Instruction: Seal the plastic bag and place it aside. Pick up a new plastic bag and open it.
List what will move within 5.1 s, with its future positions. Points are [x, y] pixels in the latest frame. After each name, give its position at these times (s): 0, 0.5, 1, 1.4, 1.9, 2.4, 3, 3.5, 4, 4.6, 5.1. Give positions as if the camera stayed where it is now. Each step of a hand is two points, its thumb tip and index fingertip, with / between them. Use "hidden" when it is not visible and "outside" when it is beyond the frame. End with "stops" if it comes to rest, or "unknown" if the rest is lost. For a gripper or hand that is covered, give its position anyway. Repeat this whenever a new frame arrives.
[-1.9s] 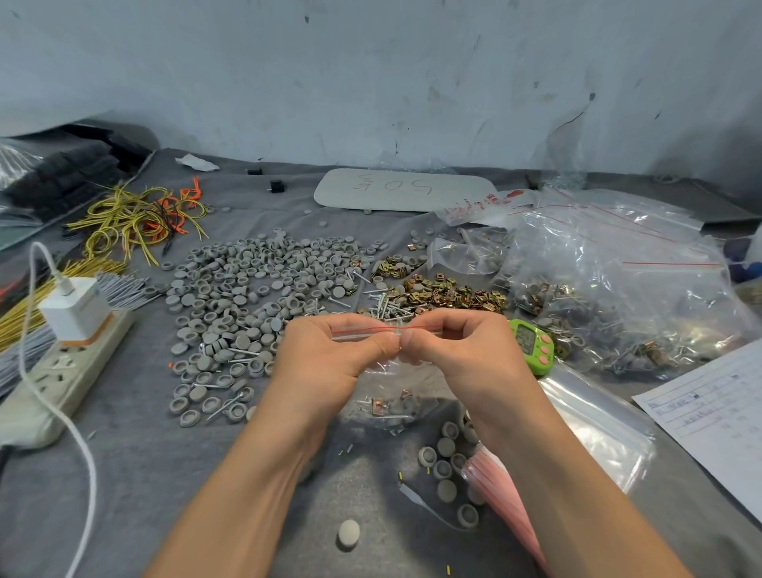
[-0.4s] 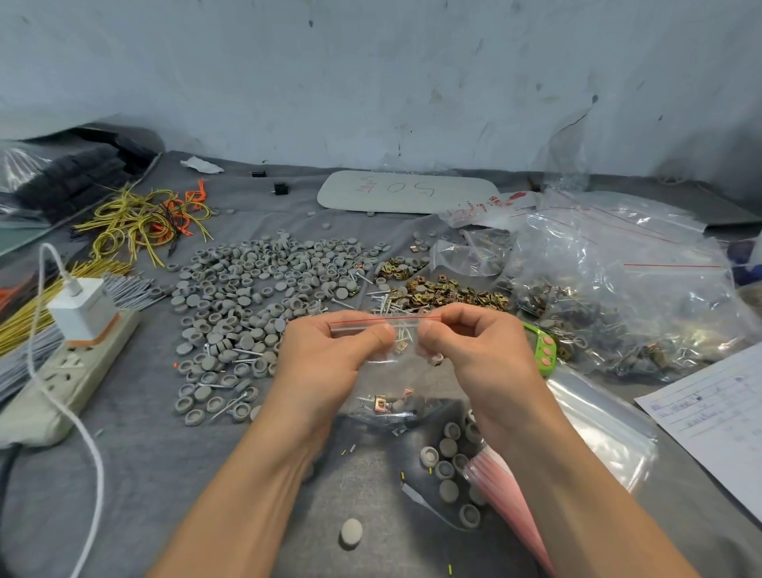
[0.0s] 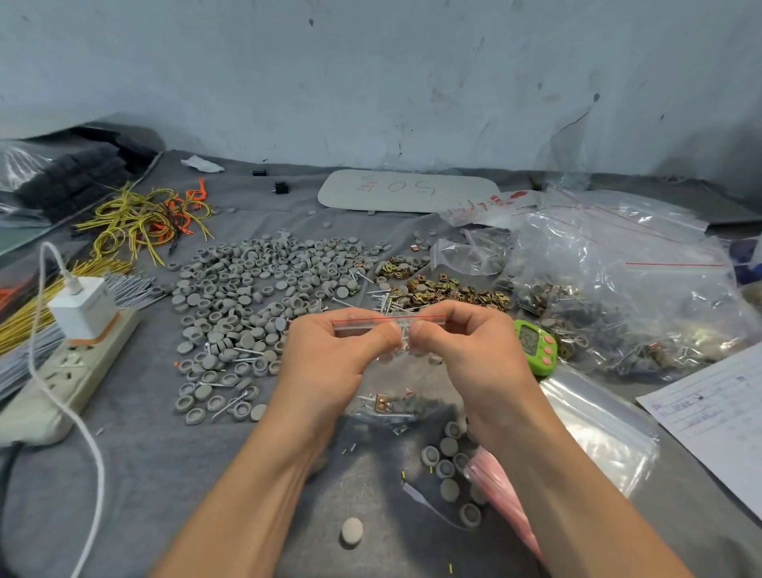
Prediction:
clear zip bag of hardware: [395, 375] [389, 375] [399, 370] [396, 369] [388, 366] [495, 293] [650, 318] [644, 323] stops
clear zip bag with red strip: hidden hidden hidden hidden hidden hidden hidden [564, 481] [564, 481] [570, 481] [577, 471]
left hand: [402, 333]/[401, 328] [392, 325]/[390, 323] [368, 314]/[374, 323] [371, 296]/[394, 317] [385, 309]/[392, 318] [484, 337]/[477, 324] [588, 375]/[634, 349] [530, 428]/[560, 444] [533, 477]/[513, 435] [549, 455]/[544, 454] [594, 361]/[576, 373]
right hand: [403, 332]/[406, 330] [401, 328]/[400, 326] [427, 311]/[425, 319] [403, 319]/[404, 326] [392, 339]/[386, 341] [500, 320]/[496, 316] [712, 359]/[712, 315] [555, 466]/[549, 400] [548, 452]/[538, 411] [555, 445]/[545, 415] [572, 422]/[572, 429]

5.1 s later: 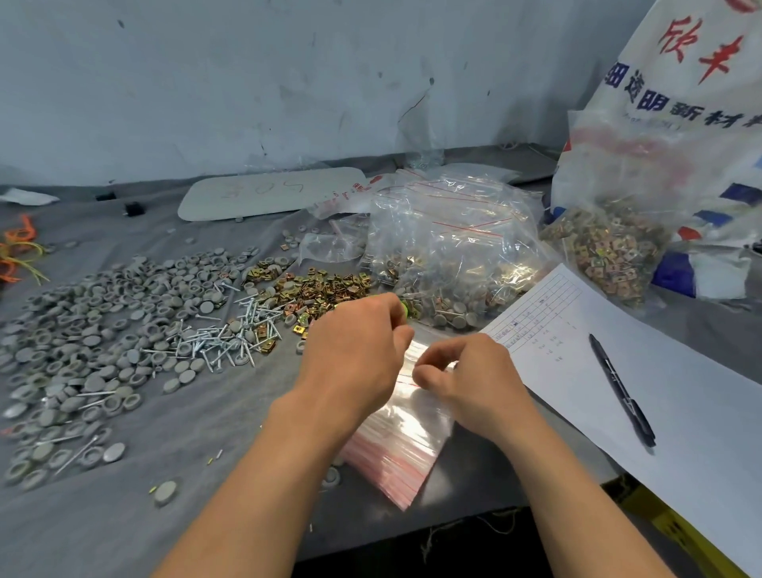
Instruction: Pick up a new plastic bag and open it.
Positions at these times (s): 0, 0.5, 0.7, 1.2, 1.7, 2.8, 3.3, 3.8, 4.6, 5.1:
clear zip bag with red strip: [407, 411] [429, 303] [412, 274] [321, 278] [228, 313] [215, 315] [226, 359] [246, 337] [174, 293] [212, 330]
left hand: [412, 317]/[397, 331] [407, 415]/[411, 356] [414, 412]/[394, 402] [346, 319]/[310, 263] [193, 321]/[177, 300] [258, 355]/[260, 341] [221, 326]/[220, 333] [245, 310]/[254, 302] [277, 334]/[303, 280] [199, 342]/[205, 275]
right hand: [416, 372]/[414, 377] [453, 290]/[451, 292] [433, 272]/[427, 271] [362, 300]/[348, 299] [279, 328]/[271, 328] [248, 328]/[238, 353] [280, 314]/[285, 349] [267, 333]/[237, 323] [270, 330]/[261, 322] [272, 321]/[236, 325]

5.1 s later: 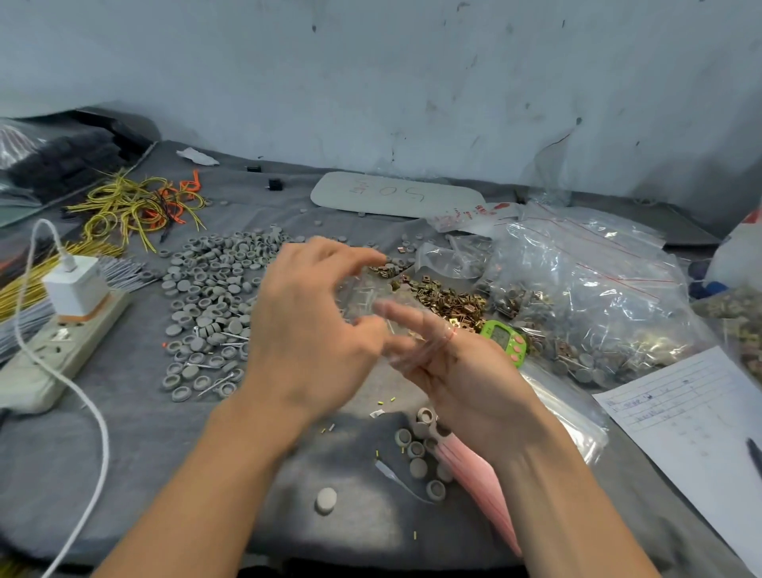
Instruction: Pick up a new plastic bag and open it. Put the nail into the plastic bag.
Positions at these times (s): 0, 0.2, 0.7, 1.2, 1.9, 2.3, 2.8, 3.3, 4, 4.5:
clear zip bag with red strip: [381, 312] [378, 296] [358, 357] [266, 324] [312, 329] [268, 312] [237, 324] [289, 341] [253, 347] [286, 336]
left hand: [369, 319]/[383, 260] [328, 321]/[353, 244] [345, 358]/[374, 312] [262, 364]/[268, 288] [315, 356]/[319, 295] [300, 310]/[284, 261] [268, 318]/[249, 263] [313, 349]/[302, 305] [277, 334]/[268, 280] [311, 352]/[309, 311]
right hand: [415, 319]/[381, 313] [404, 306]/[386, 292] [370, 337]/[359, 334] [333, 349]/[301, 340] [330, 301]/[313, 300] [349, 282]/[332, 283] [331, 354]/[322, 348] [284, 289]/[273, 294] [301, 355]/[297, 361] [299, 287]/[289, 306]

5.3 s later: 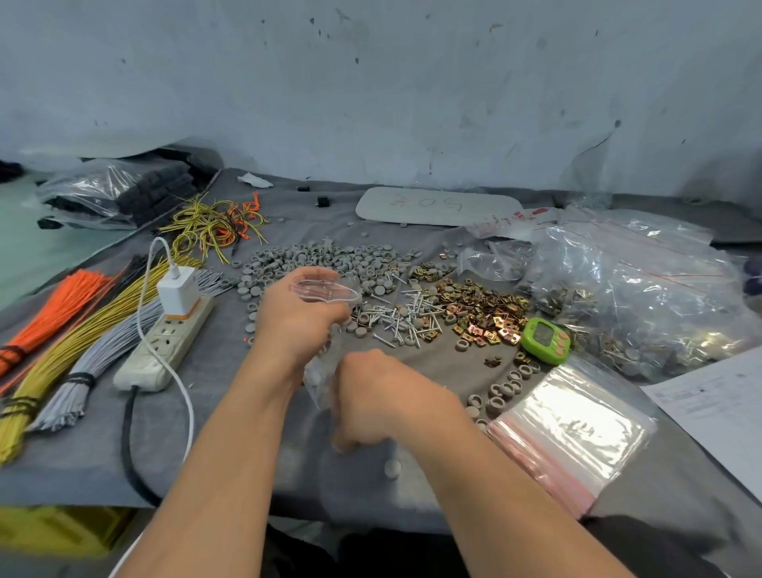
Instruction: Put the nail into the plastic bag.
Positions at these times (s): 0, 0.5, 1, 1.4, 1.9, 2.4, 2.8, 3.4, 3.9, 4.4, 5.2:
clear zip bag with red strip: [324, 334] [336, 327] [334, 334] [332, 329] [370, 334] [357, 335] [365, 330] [407, 336] [417, 333] [419, 358] [319, 319]
left hand: [346, 319]/[340, 282] [344, 346]/[358, 313] [357, 325]/[354, 294] [351, 323]/[354, 293] [378, 355]/[400, 321] [382, 323]/[376, 289] [392, 322]/[374, 267] [429, 360]/[443, 276] [431, 354]/[465, 285] [418, 375]/[441, 359] [344, 308]/[337, 292]
right hand: [342, 433]/[349, 408] [361, 316]/[355, 314] [375, 306]/[368, 316] [394, 478]/[404, 450] [394, 324]/[398, 315] [452, 348]/[442, 352] [461, 403]/[449, 401] [429, 317]/[419, 309] [428, 338]/[415, 348] [440, 371]/[433, 384] [390, 329]/[389, 306]

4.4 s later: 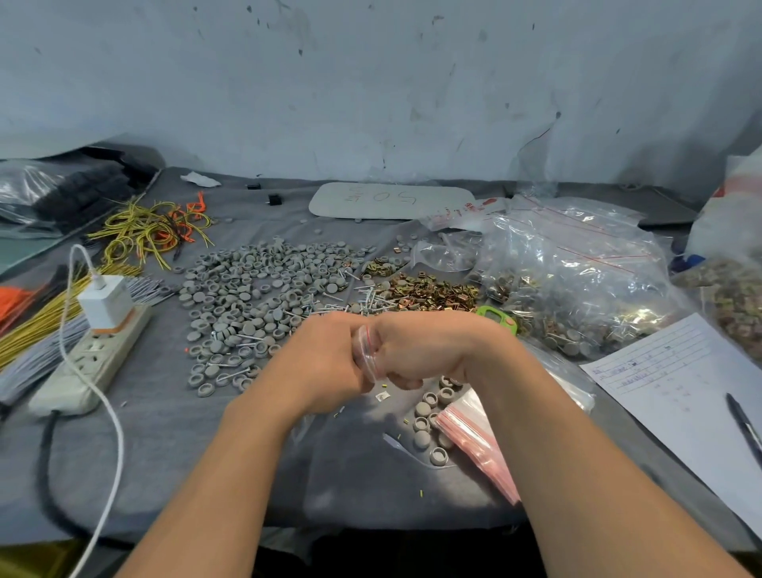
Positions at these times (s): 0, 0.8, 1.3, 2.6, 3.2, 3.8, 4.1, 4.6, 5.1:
clear zip bag with red strip: [364, 355] [262, 323] [271, 323] [352, 316] [323, 313] [343, 330] [324, 331] [322, 314] [329, 318]
left hand: [366, 373]/[387, 355] [288, 309]/[280, 293] [295, 308]/[286, 290] [379, 339]/[366, 285] [350, 306]/[335, 306] [366, 355]/[363, 310] [345, 345]/[340, 309] [348, 309]/[344, 296] [352, 316]/[347, 296]
right hand: [386, 367]/[378, 381] [343, 328]/[342, 303] [367, 340]/[359, 348] [381, 276]/[362, 274] [416, 369]/[415, 363] [372, 308]/[340, 300] [403, 285]/[382, 282] [430, 366]/[428, 373] [423, 346]/[412, 349]

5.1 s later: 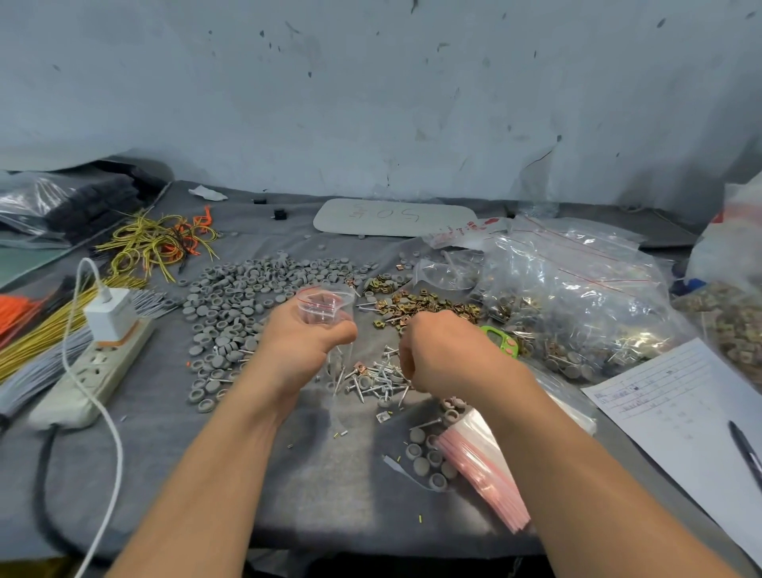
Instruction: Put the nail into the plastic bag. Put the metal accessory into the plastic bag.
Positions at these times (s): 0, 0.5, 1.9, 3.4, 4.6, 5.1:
clear zip bag with red strip: [331, 336] [314, 337] [333, 329] [340, 336] [324, 331] [360, 336]
left hand: [354, 335]/[350, 315] [332, 333]/[328, 319] [354, 329]/[354, 311] [354, 344]/[356, 314] [351, 341]/[347, 312] [384, 358]/[375, 313]
right hand: [424, 366]/[413, 369] [426, 395]/[419, 403] [413, 367]/[389, 383] [423, 289]/[416, 284] [409, 324]/[405, 330] [361, 311]/[353, 298]

